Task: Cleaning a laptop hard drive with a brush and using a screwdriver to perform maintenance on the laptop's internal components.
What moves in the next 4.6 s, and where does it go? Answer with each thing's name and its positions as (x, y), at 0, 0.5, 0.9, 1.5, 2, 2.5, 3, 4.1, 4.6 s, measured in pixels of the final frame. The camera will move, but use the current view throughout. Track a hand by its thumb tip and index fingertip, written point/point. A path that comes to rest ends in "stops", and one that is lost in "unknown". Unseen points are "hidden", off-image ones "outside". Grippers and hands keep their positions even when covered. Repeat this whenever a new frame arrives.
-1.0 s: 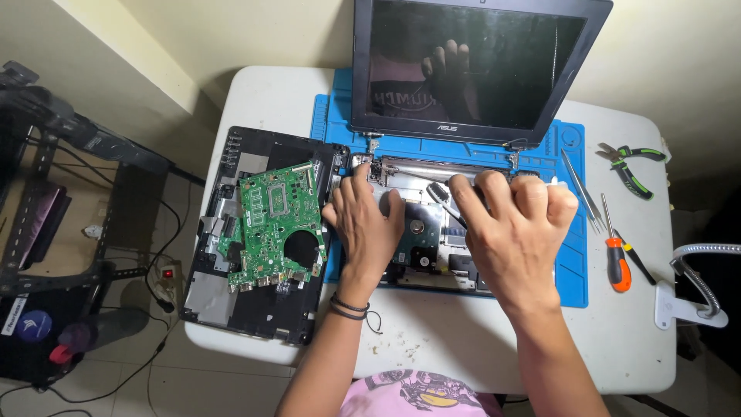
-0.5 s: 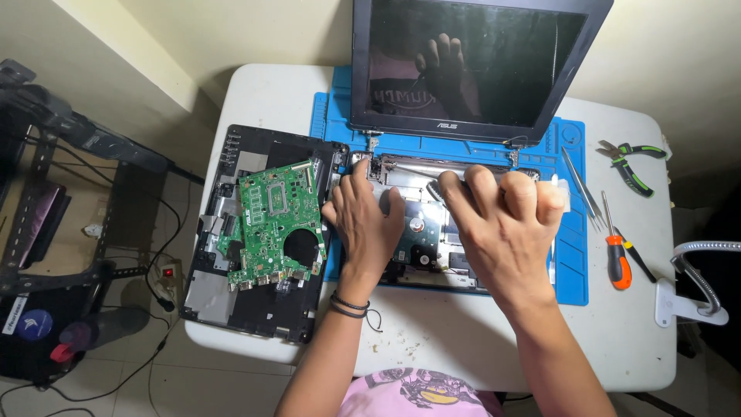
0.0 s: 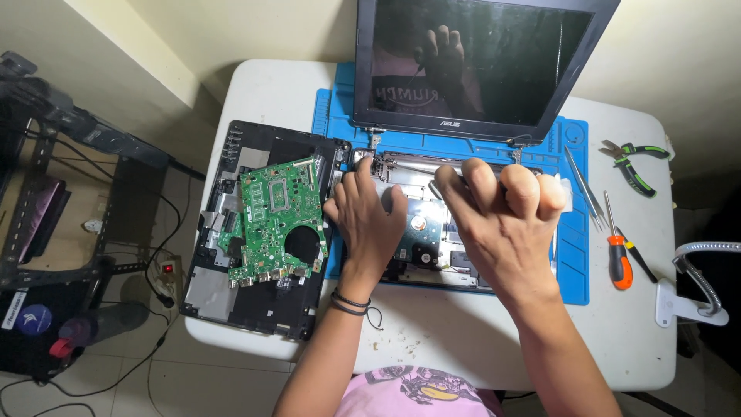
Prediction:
small thin screwdriver: (421, 170) (421, 169) (435, 168) hidden hidden hidden (470, 173) (482, 181) (509, 182)
right hand: (477, 173)/(460, 191) (469, 167)/(453, 185) (490, 173)/(467, 187) (556, 190)/(527, 180) (554, 193)/(526, 184) (552, 193)/(525, 184) (529, 190)/(482, 175) (547, 201)/(494, 184) (558, 198)/(521, 182)

